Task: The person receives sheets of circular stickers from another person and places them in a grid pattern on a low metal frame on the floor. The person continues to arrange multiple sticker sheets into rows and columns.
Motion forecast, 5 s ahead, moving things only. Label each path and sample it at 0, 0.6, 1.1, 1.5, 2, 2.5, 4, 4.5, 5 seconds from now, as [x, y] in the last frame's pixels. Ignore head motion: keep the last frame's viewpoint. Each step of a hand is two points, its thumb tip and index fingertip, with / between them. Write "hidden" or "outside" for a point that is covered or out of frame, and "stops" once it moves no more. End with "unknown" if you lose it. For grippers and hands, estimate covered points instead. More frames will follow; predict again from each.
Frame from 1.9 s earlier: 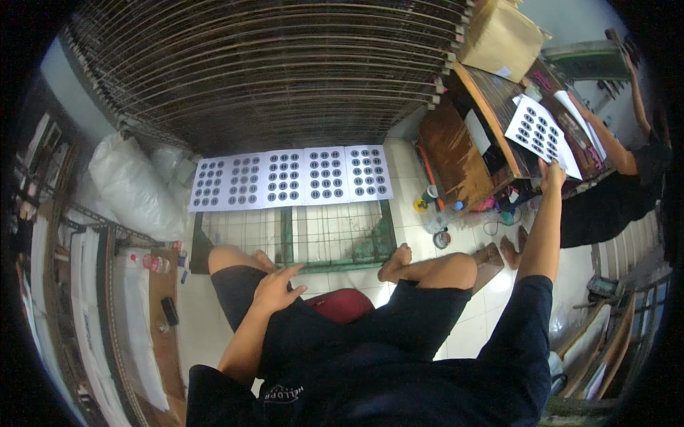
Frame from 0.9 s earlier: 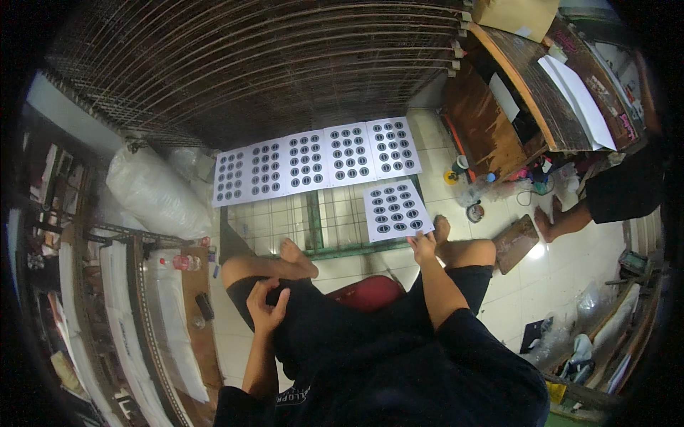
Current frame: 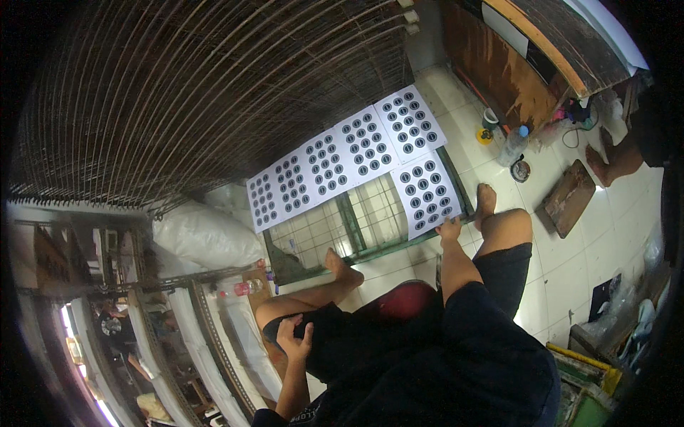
white sheet of round black stickers: hidden hidden hidden hidden hidden hidden [468, 140] [354, 200] [363, 229]
left hand: [312, 323]/[301, 318] [312, 324]/[301, 319] [326, 309]/[313, 302] [385, 303]/[378, 276] [381, 301]/[373, 275] [381, 302]/[373, 277] [412, 288]/[399, 255] [369, 255]/[359, 243] [374, 250]/[362, 244]
right hand: [446, 214]/[450, 210] [445, 226]/[456, 234] [434, 200]/[446, 197] [446, 234]/[449, 220] [437, 229]/[441, 217] [493, 176]/[496, 159] [491, 230]/[526, 200] [405, 278]/[406, 256] [502, 240]/[509, 230]

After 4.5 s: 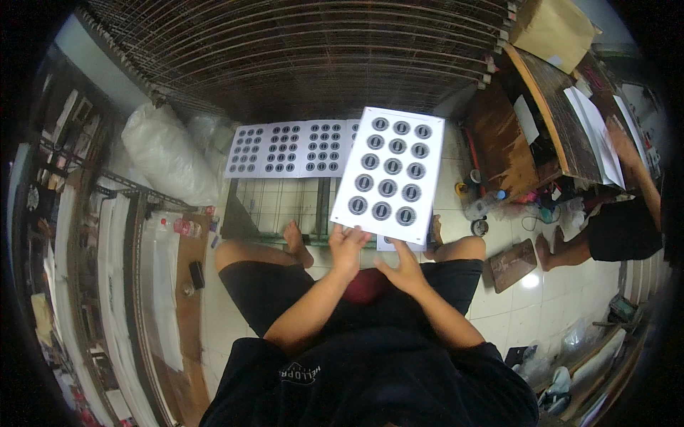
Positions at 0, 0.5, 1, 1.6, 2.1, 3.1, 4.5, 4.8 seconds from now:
white sheet of round black stickers: [392, 169] [343, 213] [351, 214] stops
left hand: [359, 229]/[353, 216] [337, 239]/[326, 230] [347, 247]/[338, 241] [348, 247]/[341, 242] [348, 245]/[341, 250] [366, 259]/[365, 240] [376, 260]/[373, 240] [373, 263]/[370, 241]
right hand: [385, 259]/[394, 240] [467, 259]/[475, 253] [474, 260]/[481, 256] [475, 261]/[484, 258] [472, 263]/[482, 259] [454, 254]/[464, 250] [462, 252]/[470, 250] [460, 253]/[467, 249]

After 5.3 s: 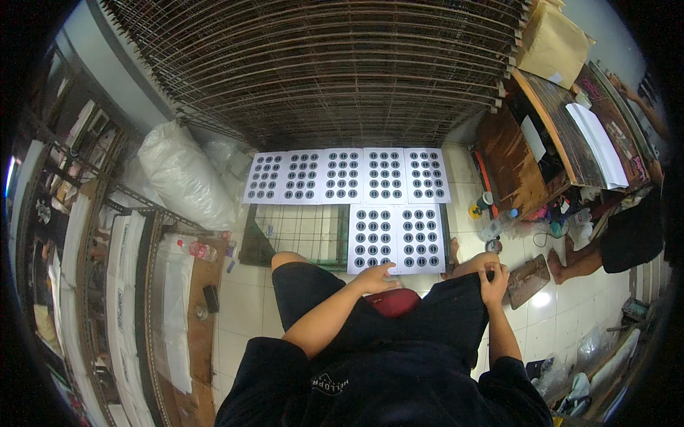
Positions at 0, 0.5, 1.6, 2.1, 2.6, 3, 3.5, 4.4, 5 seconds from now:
white sheet of round black stickers: hidden hidden hidden [585, 142] [578, 154] [460, 173] [342, 195] [323, 235] [327, 238]
left hand: [399, 285]/[393, 263] [396, 286]/[392, 265] [386, 288]/[379, 269] [386, 291]/[380, 272] [413, 289]/[411, 268] [424, 248]/[410, 222] [326, 250]/[316, 243] [321, 265]/[312, 264] [324, 266]/[316, 266]
right hand: [482, 270]/[488, 268] [483, 270]/[489, 267] [636, 197]/[620, 198] [606, 170]/[602, 167] [585, 198]/[587, 189] [468, 248]/[477, 234] [450, 280]/[454, 263] [486, 273]/[490, 270] [487, 273]/[490, 269]

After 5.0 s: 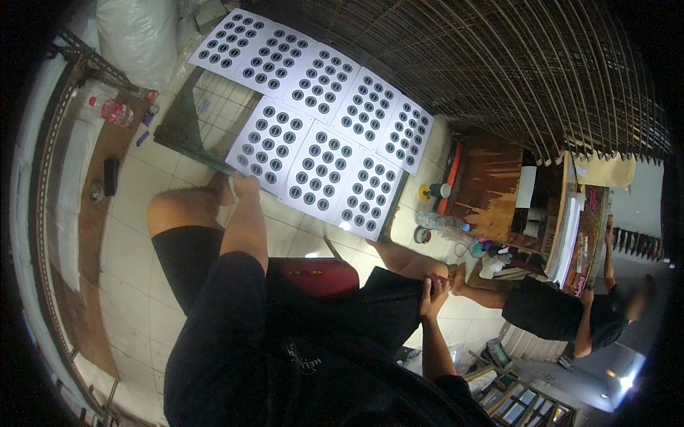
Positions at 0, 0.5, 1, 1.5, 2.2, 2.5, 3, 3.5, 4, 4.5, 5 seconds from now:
white sheet of round black stickers: hidden hidden hidden hidden hidden hidden [561, 234] [547, 233] [339, 56] [205, 104] [214, 124]
left hand: [250, 175]/[240, 170] [248, 176]/[239, 170] [249, 174]/[238, 170] [254, 177]/[226, 182] [258, 160]/[260, 149] [258, 155]/[251, 146] [273, 163]/[266, 153] [410, 265]/[417, 221] [254, 158]/[243, 132] [178, 154]/[173, 151] [196, 160]/[194, 156]
right hand: [428, 280]/[431, 276] [429, 281]/[432, 278] [430, 281]/[432, 277] [429, 281]/[431, 278] [517, 295]/[517, 289] [557, 307]/[545, 291] [561, 265]/[560, 259] [494, 293]/[502, 278] [373, 255]/[392, 230] [373, 263]/[375, 251] [370, 262]/[379, 258]

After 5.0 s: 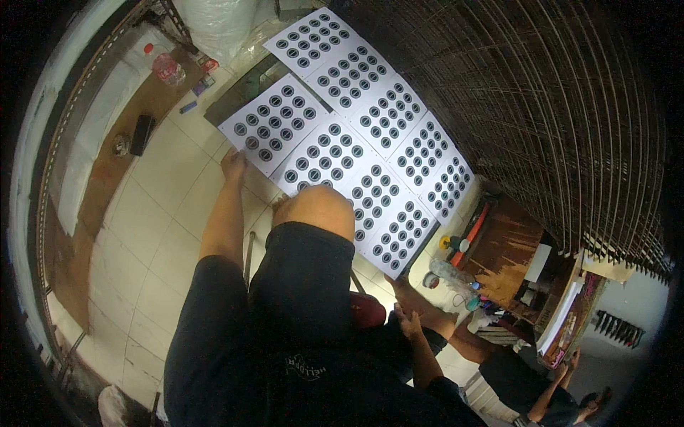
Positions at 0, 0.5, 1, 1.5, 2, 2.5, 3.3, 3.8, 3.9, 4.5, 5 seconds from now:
white sheet of round black stickers: hidden hidden hidden hidden hidden hidden hidden [558, 331] [560, 331] [558, 348] [533, 314]
hinged wire drying rack shelf: hidden hidden hidden hidden [424, 103] [388, 157] [373, 148] stops
left hand: [242, 152]/[241, 147] [245, 151]/[243, 146] [246, 153]/[240, 149] [246, 163]/[226, 159] [296, 247]/[291, 223] [282, 228]/[282, 218] [301, 218]/[295, 202] [280, 201]/[277, 190] [276, 205]/[274, 193] [274, 209]/[273, 198] [283, 210]/[282, 199]
right hand: [396, 302]/[400, 299] [397, 302]/[397, 299] [401, 302]/[396, 299] [468, 264]/[479, 255] [545, 201]/[562, 201] [445, 254]/[448, 252] [472, 289]/[466, 281] [540, 361]/[534, 348] [549, 353]/[546, 345] [532, 375]/[537, 370] [515, 340]/[522, 331]

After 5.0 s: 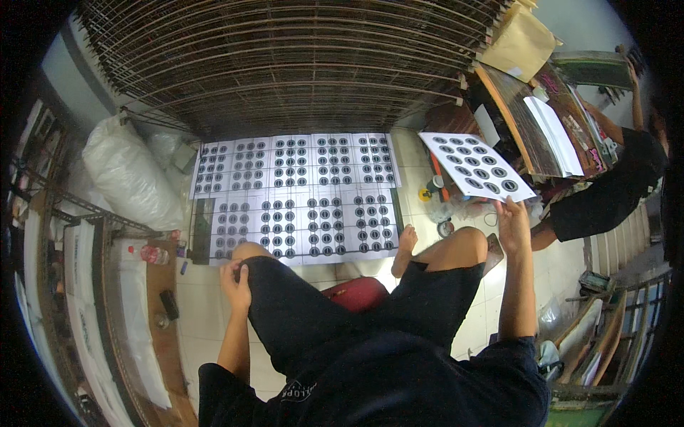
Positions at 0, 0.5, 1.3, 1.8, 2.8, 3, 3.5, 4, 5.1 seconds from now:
white sheet of round black stickers: [473, 164] [407, 148] [379, 150] [379, 154] stops
left hand: [244, 267]/[240, 263] [279, 291]/[253, 268] [271, 287]/[246, 268] [269, 286]/[245, 268] [264, 283]/[242, 266] [264, 285]/[250, 267] [263, 281]/[250, 262] [293, 344]/[277, 308] [287, 343]/[272, 308]
right hand: [508, 197]/[509, 185] [425, 171]/[430, 164] [389, 177]/[393, 174] [386, 187]/[392, 185] [397, 202]/[405, 205] [408, 194]/[411, 194] [357, 221]/[344, 186] [339, 235]/[329, 214] [335, 240]/[324, 220]

